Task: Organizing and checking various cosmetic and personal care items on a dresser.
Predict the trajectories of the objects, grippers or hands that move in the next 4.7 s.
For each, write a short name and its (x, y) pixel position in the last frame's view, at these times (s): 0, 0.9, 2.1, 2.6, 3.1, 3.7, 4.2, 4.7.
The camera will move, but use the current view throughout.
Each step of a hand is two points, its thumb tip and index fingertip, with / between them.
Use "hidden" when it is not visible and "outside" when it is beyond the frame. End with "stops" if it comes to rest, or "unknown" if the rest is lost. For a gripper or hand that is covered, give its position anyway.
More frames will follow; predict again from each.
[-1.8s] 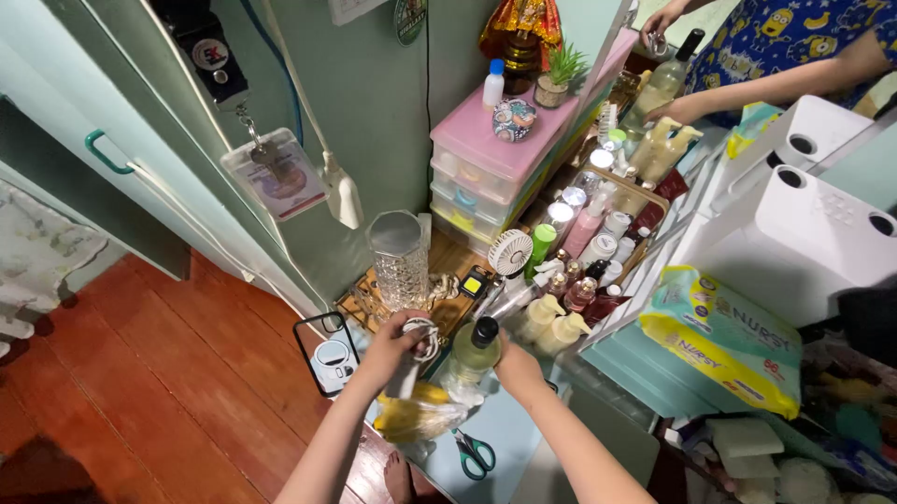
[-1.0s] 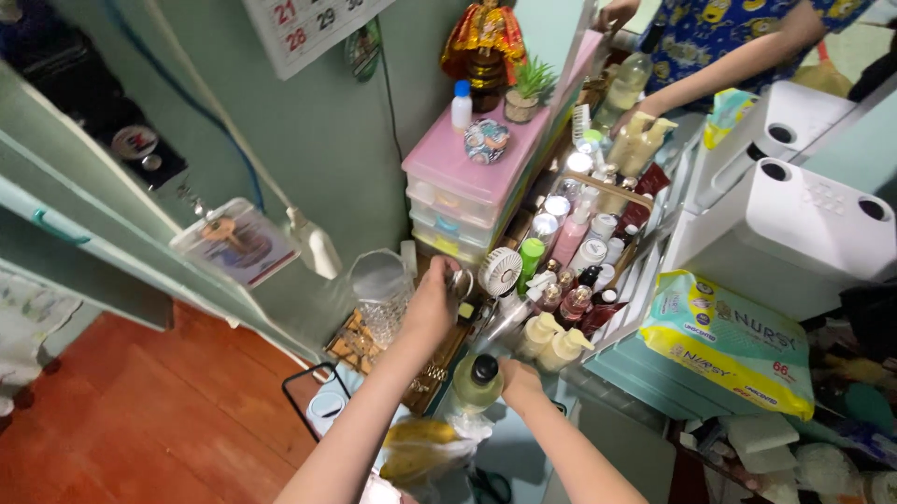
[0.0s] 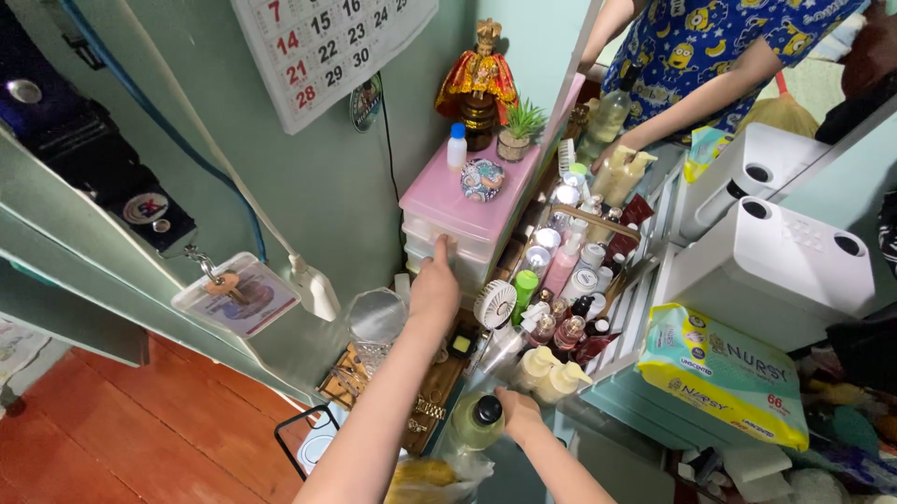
white charger with coiled cable: hidden hidden hidden hidden hidden (468, 299) (437, 287) (441, 309)
translucent blue mini drawer: (422, 253) hidden (444, 260) stops
left hand: (441, 275)/(439, 236) (432, 260)/(435, 245) (443, 275)/(441, 258) (450, 279)/(438, 271) (452, 286)/(436, 252) (452, 298)/(464, 269) (453, 314)/(451, 300) (442, 338)/(450, 308)

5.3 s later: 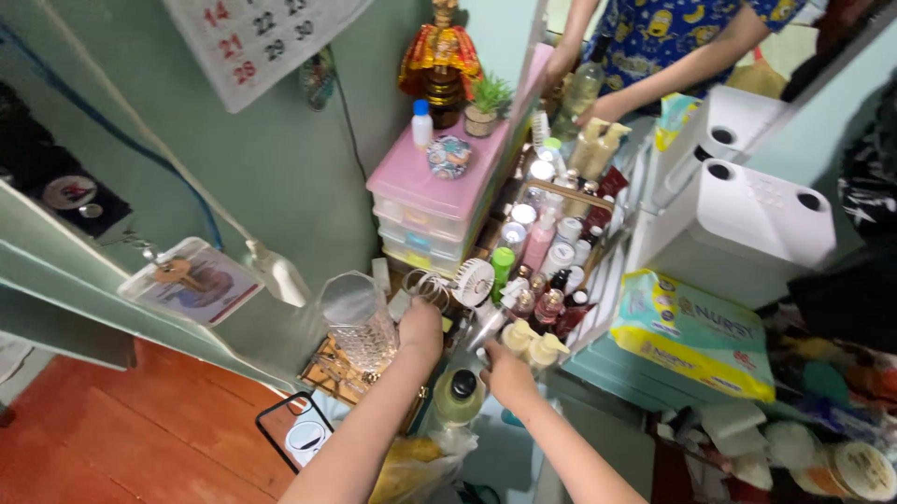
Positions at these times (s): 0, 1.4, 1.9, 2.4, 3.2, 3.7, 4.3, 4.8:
beige patterned scrunchie: hidden (626, 407) (688, 424) (670, 423) (666, 404) (646, 395) (623, 386) hidden
small white-capped cosmetic tube: hidden (660, 420) (725, 439) (705, 433) (689, 423) (641, 411) (638, 441) (677, 413)
teal organizer drawer: hidden (636, 386) (630, 387) (609, 380) (607, 389) (610, 388) (620, 390) (626, 385)
left hand: (427, 319)/(426, 315) (627, 425)/(616, 398) (624, 365)/(614, 365) (584, 365)/(565, 357) (587, 395)/(540, 371) (615, 421)/(635, 393) (614, 416)/(612, 414) (603, 408)/(624, 389)
right hand: (483, 372)/(485, 350) (642, 417)/(638, 408) (705, 431)/(708, 429) (684, 426)/(684, 425) (667, 416)/(678, 412) (642, 412)/(642, 387) (631, 429)/(618, 390) (666, 403)/(662, 401)

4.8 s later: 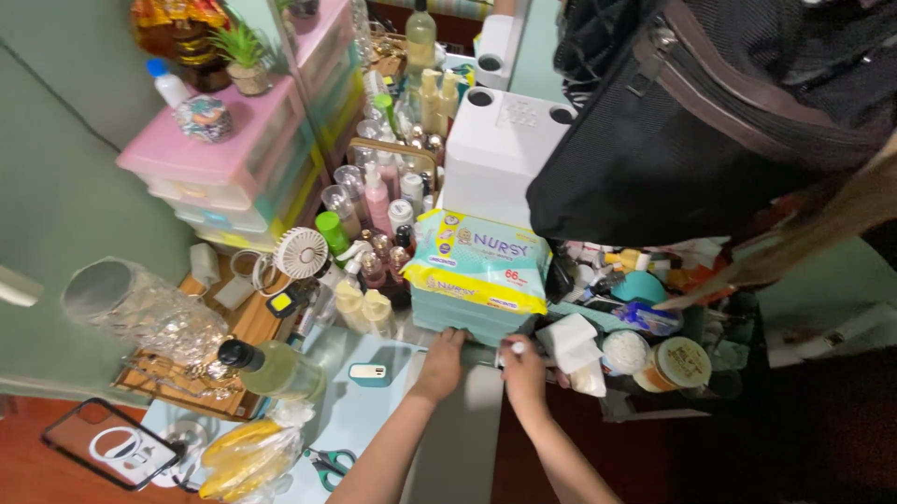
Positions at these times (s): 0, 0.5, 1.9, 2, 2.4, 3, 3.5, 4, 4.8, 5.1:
small white-capped cosmetic tube: (514, 350) (573, 367) hidden hidden hidden hidden hidden hidden hidden hidden
white folded tissue: (569, 342) (569, 342) (569, 342) (569, 342) (569, 342) (569, 342) (563, 336) (580, 320) (613, 343) (610, 339)
left hand: (451, 360)/(469, 337) (481, 365)/(495, 357) (528, 367)/(529, 349) (530, 358)/(529, 342) (534, 362)/(535, 342) (538, 365)/(543, 351) (527, 387)/(530, 361) (528, 389)/(530, 381) (564, 374)/(573, 350) (564, 376)/(565, 343)
right hand: (503, 343)/(503, 342) (567, 364)/(570, 359) (551, 377)/(554, 356) (551, 380)/(557, 355) (549, 371)/(550, 347) (549, 359)/(545, 351) (560, 371)/(572, 323) (590, 332)/(598, 312) (603, 350)/(635, 337) (603, 348)/(621, 335)

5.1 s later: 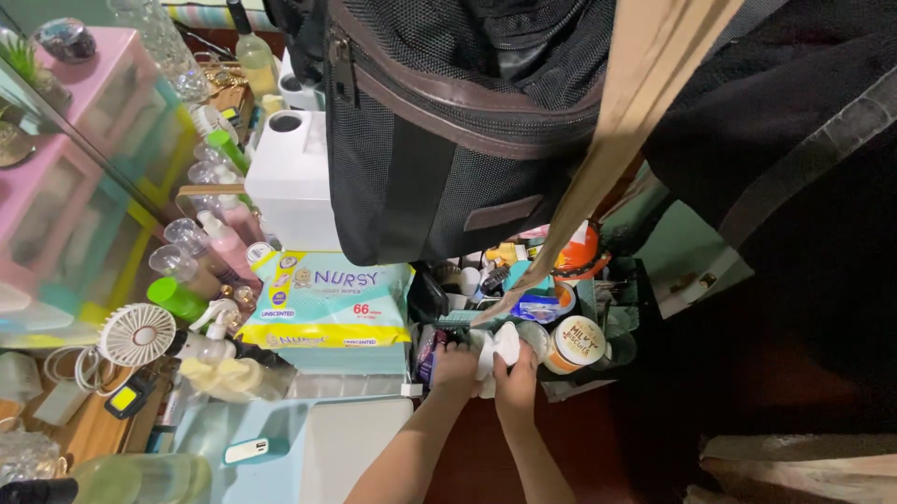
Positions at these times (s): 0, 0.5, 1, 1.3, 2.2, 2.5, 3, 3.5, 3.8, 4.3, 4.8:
white folded tissue: (505, 343) (511, 342) (507, 340) (516, 341) (513, 342) (512, 343) (485, 340) (451, 342) (454, 350) (447, 359) (447, 359)
left hand: (475, 388)/(471, 354) (470, 390)/(482, 347) (469, 373)/(474, 346) (473, 387)/(473, 331) (473, 310)/(485, 296) (474, 310)/(488, 287) (455, 364)/(452, 355) (420, 386)/(429, 380) (417, 413)/(426, 403) (338, 500)/(337, 458) outside/(296, 501)
right hand: (497, 355)/(512, 337) (503, 352)/(520, 336) (500, 351)/(515, 335) (508, 352)/(520, 335) (509, 353)/(525, 337) (507, 356)/(520, 339) (485, 352)/(497, 332) (455, 351)/(460, 337) (479, 367)/(475, 346) (390, 469)/(389, 427) (403, 502)/(414, 445)

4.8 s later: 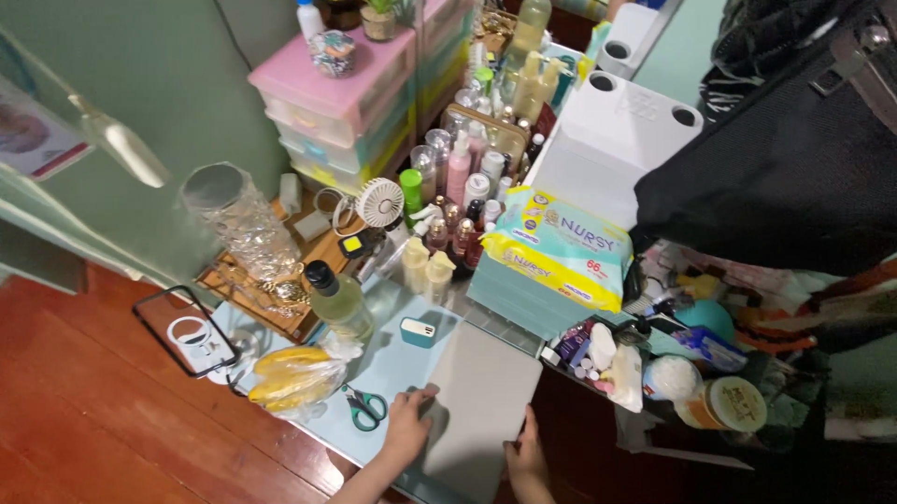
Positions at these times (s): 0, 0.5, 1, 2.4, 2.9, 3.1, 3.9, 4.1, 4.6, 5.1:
teal and white power bank: (418, 332) (426, 336) (428, 345) (362, 364) (416, 364) (432, 366) (371, 313) stops
glass wine bottle with black cap: (341, 302) (341, 302) (341, 302) (347, 307) (354, 301) (394, 299) (418, 301) stops
left hand: (427, 420)/(431, 391) (413, 354)/(418, 325) (416, 359)/(421, 337) (330, 350)/(303, 299) (379, 278)/(358, 265) (409, 278)/(391, 266) (383, 306)/(379, 283) (342, 353)/(341, 323) (349, 348)/(342, 331) (338, 351)/(337, 319)
right hand: (507, 444)/(532, 405) (510, 429)/(527, 393) (476, 400)/(474, 373) (358, 378)/(366, 363) (416, 376)/(427, 365) (432, 377)/(443, 366) (395, 329)/(401, 324) (387, 314)/(390, 314) (390, 326)/(389, 324) (385, 327)/(385, 326)

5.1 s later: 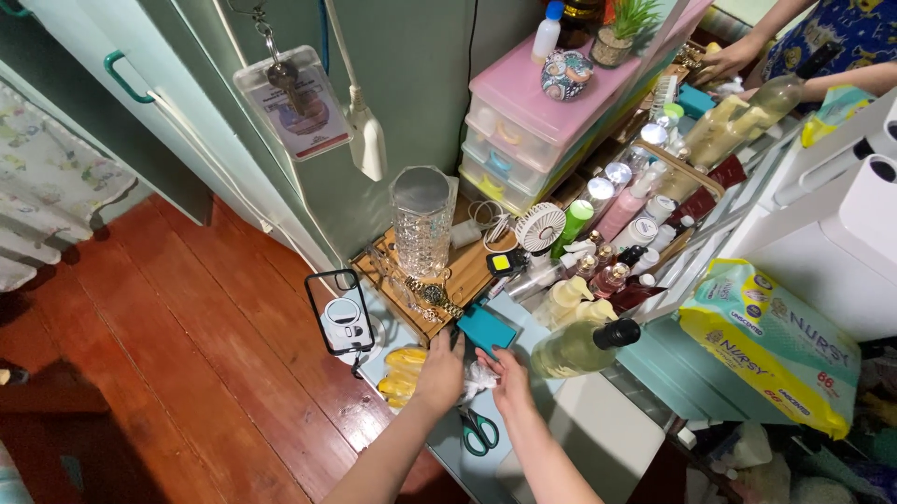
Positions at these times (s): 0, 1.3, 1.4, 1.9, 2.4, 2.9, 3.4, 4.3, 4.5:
teal and white power bank: (486, 329) (490, 337) (480, 337) (506, 351) (497, 363) (469, 337) stops
bananas in clear plastic bag: (406, 377) (406, 377) (406, 377) (410, 383) (406, 375) (366, 392) (431, 413) (619, 457) (619, 460)
left hand: (455, 365)/(458, 331) (342, 361)/(327, 344) (335, 350)/(302, 330) (454, 416)/(466, 369) (423, 361)/(432, 363) (363, 355)/(366, 377) (430, 381)/(435, 395) (581, 432)/(580, 418) (590, 451)/(574, 422)
right hand: (496, 348)/(495, 347) (501, 359)/(513, 343) (494, 361)/(503, 344) (505, 370)/(519, 358) (500, 380)/(507, 372) (470, 350)/(482, 341) (479, 384)/(502, 359) (637, 465)/(632, 445) (634, 463)/(626, 443)

